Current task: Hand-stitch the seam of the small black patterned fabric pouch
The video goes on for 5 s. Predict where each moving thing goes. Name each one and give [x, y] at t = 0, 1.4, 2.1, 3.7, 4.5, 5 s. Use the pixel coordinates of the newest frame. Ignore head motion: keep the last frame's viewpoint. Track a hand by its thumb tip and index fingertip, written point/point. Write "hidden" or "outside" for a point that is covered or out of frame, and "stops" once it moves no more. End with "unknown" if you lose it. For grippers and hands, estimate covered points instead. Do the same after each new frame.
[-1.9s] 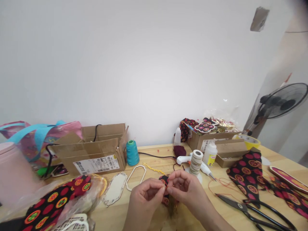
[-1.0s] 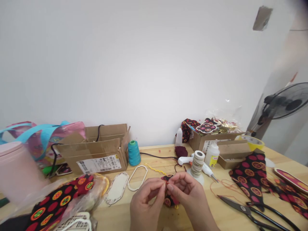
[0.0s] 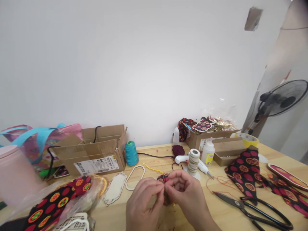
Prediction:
olive-green tassel with red thread: [167, 198] [162, 201] [162, 213] [157, 208] [153, 209] [154, 198]
right hand: [164, 185]/[169, 179] [166, 187]/[167, 190] [167, 194]/[167, 198] [167, 192]/[163, 196] [170, 194]/[168, 198] [165, 188]/[166, 192]

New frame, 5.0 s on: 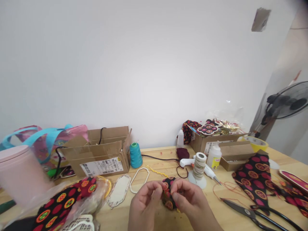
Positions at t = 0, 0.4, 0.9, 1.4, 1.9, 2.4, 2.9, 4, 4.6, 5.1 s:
left hand: [163, 186]/[163, 190] [162, 186]/[163, 195] [158, 183]/[158, 187] [165, 186]/[164, 188] [164, 185]/[165, 189] [161, 182]/[161, 185] [161, 182]/[160, 185] [165, 189]/[164, 180] [165, 187]/[166, 186] [165, 187]/[164, 187]
right hand: [172, 193]/[173, 197] [170, 195]/[171, 199] [170, 188]/[168, 190] [167, 186]/[167, 193] [171, 185]/[172, 192] [169, 185]/[172, 192] [168, 184]/[169, 192] [168, 187]/[168, 193] [166, 191]/[167, 195] [167, 196]/[168, 200]

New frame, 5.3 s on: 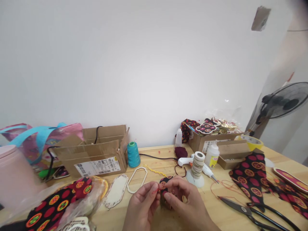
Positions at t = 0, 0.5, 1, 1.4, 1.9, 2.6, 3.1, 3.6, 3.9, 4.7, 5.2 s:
olive-green tassel with red thread: [162, 204] [164, 205] [164, 205] [167, 210] [169, 211] [167, 214] [166, 217] [168, 218] [166, 217] [165, 214] [163, 210]
left hand: [161, 187]/[157, 184] [164, 188]/[162, 187] [162, 187]/[162, 192] [166, 193]/[160, 189] [170, 201]/[166, 202] [168, 197]/[171, 197] [163, 189]/[161, 203] [164, 192]/[167, 202] [163, 189]/[161, 203] [160, 188]/[161, 196] [161, 186]/[162, 194]
right hand: [165, 194]/[164, 190] [168, 189]/[167, 197] [165, 191]/[168, 199] [167, 193]/[169, 201] [168, 193]/[168, 201] [171, 189]/[172, 197] [170, 191]/[174, 206] [167, 191]/[170, 200] [168, 189]/[171, 196] [168, 191]/[167, 199] [166, 197]/[163, 201]

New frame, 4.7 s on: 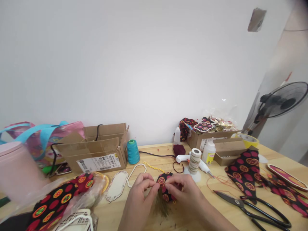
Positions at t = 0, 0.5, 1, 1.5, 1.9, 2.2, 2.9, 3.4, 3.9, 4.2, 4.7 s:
left hand: [158, 182]/[159, 190] [159, 180]/[160, 188] [158, 180]/[159, 191] [163, 183]/[160, 192] [161, 182]/[158, 182] [162, 183]/[162, 183] [164, 184]/[163, 183] [166, 195]/[163, 191] [162, 188]/[156, 188] [163, 190]/[159, 191] [164, 193]/[164, 194]
right hand: [166, 185]/[164, 193] [164, 190]/[161, 194] [162, 195]/[159, 196] [162, 194]/[161, 199] [161, 193]/[162, 199] [162, 193]/[163, 198] [164, 192]/[167, 198] [167, 190]/[166, 194] [164, 180]/[164, 190] [163, 186]/[166, 191] [166, 189]/[166, 195]

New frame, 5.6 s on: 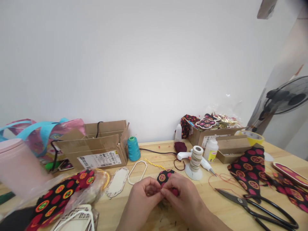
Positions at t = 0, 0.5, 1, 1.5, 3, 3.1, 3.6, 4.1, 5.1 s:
left hand: [167, 191]/[162, 191] [168, 194]/[163, 191] [170, 198]/[164, 185] [167, 195]/[164, 184] [166, 194]/[163, 192] stops
right hand: [164, 188]/[164, 195] [162, 191]/[162, 195] [163, 197]/[164, 200] [166, 183]/[168, 195] [166, 189]/[166, 195] [165, 189]/[166, 194] [165, 189]/[167, 194] [168, 186]/[164, 189] [168, 189]/[166, 194]

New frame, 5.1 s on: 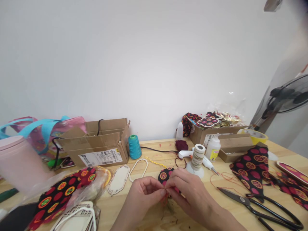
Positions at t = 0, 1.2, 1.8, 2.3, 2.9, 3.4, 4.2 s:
left hand: [169, 191]/[166, 192] [165, 185]/[162, 184] [166, 187]/[164, 188] [166, 189]/[163, 186] [165, 188]/[161, 184] [163, 186]/[159, 180] [163, 186]/[160, 180]
right hand: [169, 187]/[167, 192] [163, 186]/[165, 185] [164, 187]/[160, 187] [167, 187]/[161, 188] [167, 189]/[161, 190] [168, 189]/[159, 190] [167, 190]/[159, 192]

